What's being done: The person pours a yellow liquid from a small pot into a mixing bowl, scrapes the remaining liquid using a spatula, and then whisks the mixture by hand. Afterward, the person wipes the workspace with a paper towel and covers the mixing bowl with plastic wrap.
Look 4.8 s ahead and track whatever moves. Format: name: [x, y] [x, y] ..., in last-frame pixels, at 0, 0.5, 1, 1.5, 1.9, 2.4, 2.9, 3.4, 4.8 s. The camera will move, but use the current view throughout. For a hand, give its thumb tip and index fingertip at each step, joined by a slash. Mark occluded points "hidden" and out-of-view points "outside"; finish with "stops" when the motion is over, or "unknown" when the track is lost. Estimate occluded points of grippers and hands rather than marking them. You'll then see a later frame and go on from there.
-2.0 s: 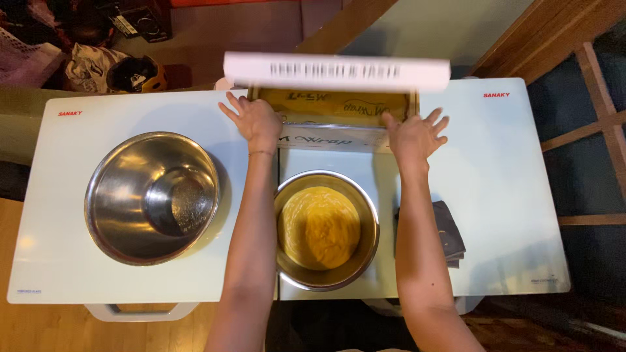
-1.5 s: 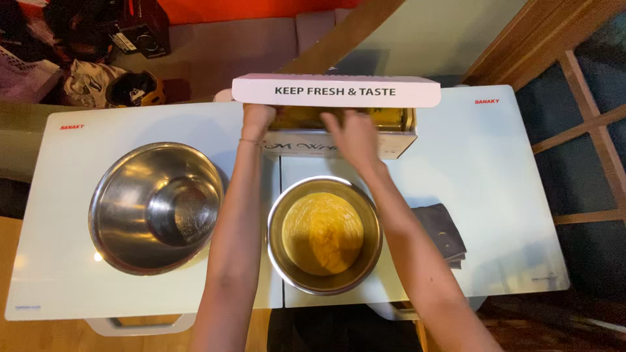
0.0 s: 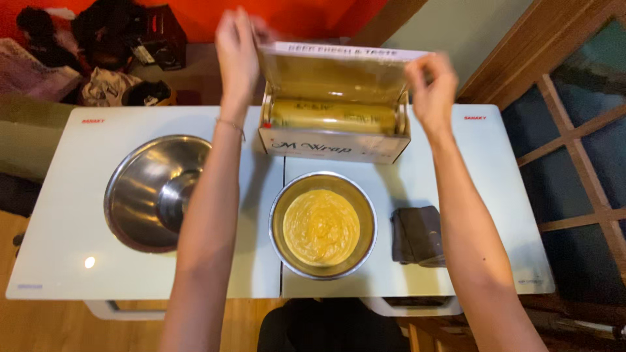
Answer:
plastic wrap box: [335, 112] [335, 112] [335, 112] [335, 112] [335, 112] [335, 112] [335, 112] [323, 112] [320, 119]
sheet of clear plastic wrap: [335, 78] [325, 221] [327, 190] [328, 188] [324, 186] [320, 192] [321, 200] [315, 196] [324, 188]
left hand: [242, 13]/[252, 32] [257, 238]/[255, 240] [303, 245]/[303, 248] [304, 234]/[303, 234] [300, 263]/[295, 249] [301, 242]/[297, 241] [299, 216]/[293, 218] [274, 133]/[277, 141] [278, 126]/[278, 128]
right hand: [411, 64]/[414, 67] [408, 243]/[388, 239] [332, 238]/[337, 232] [339, 246]/[337, 246] [328, 250]/[328, 239] [332, 249]/[323, 253] [386, 179]/[378, 173] [340, 114]/[334, 103] [381, 131]/[381, 133]

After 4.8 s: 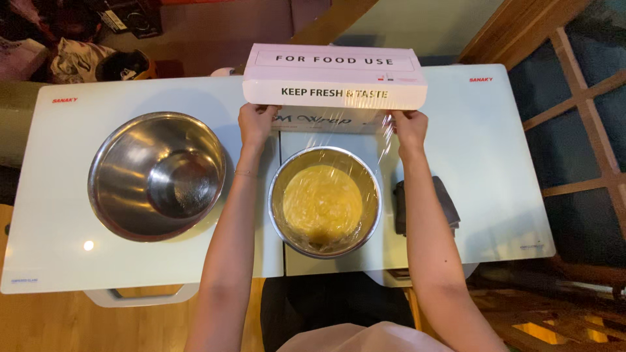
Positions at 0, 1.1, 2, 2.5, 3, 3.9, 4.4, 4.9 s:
sheet of clear plastic wrap: [329, 171] [323, 197] [319, 197] [316, 192] [324, 202] stops
left hand: [276, 104]/[275, 106] [338, 210]/[335, 203] [352, 233]/[357, 208] [348, 233]/[346, 233] [349, 246]/[352, 243] [309, 174]/[309, 168] [282, 177]/[275, 179] [274, 225]/[278, 215]
right hand: [391, 106]/[390, 108] [383, 149]/[384, 147] [384, 156]/[393, 136] [345, 198]/[343, 199] [357, 207]/[354, 206] [323, 196]/[321, 175] [319, 197]/[318, 191] [297, 209]/[296, 205]

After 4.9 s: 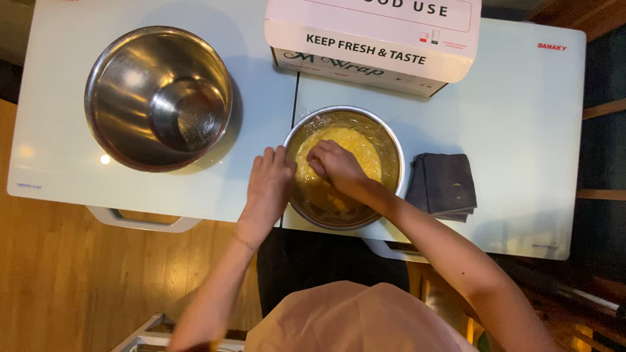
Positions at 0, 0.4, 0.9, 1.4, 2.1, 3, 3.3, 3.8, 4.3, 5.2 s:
sheet of clear plastic wrap: [342, 166] [337, 168] [341, 162] [338, 164] [341, 157] [344, 165] [339, 168] [338, 172] [336, 170] [360, 165]
left hand: [285, 178]/[291, 168] [301, 184]/[305, 179] [301, 177]/[290, 165] [309, 178]/[308, 177] [355, 205]/[356, 203] [323, 140]/[326, 128] [239, 157]/[242, 150] [257, 194]/[260, 191] [263, 182]/[264, 177] [338, 207]/[337, 207]
right hand: [312, 164]/[311, 159] [308, 180]/[300, 159] [310, 185]/[305, 159] [348, 163]/[337, 158] [369, 186]/[365, 186] [365, 123]/[364, 120] [328, 167]/[324, 158] [294, 164]/[297, 160] [322, 213]/[325, 204] [362, 207]/[350, 210]

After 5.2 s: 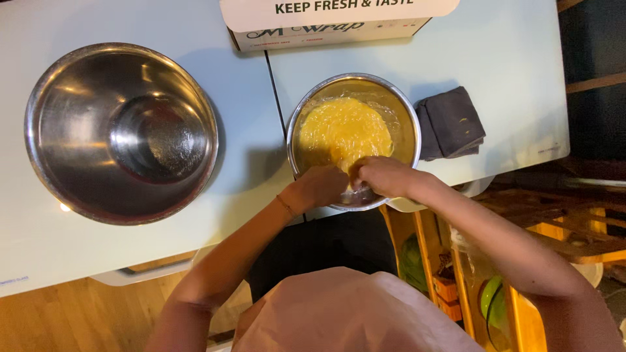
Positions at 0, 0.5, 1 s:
sheet of clear plastic wrap: [350, 140] [332, 154] [332, 154]
left hand: [337, 190]/[336, 189] [240, 150]/[244, 130] [261, 174]/[256, 166]
right hand: [364, 183]/[351, 189] outside [402, 111]/[402, 108]

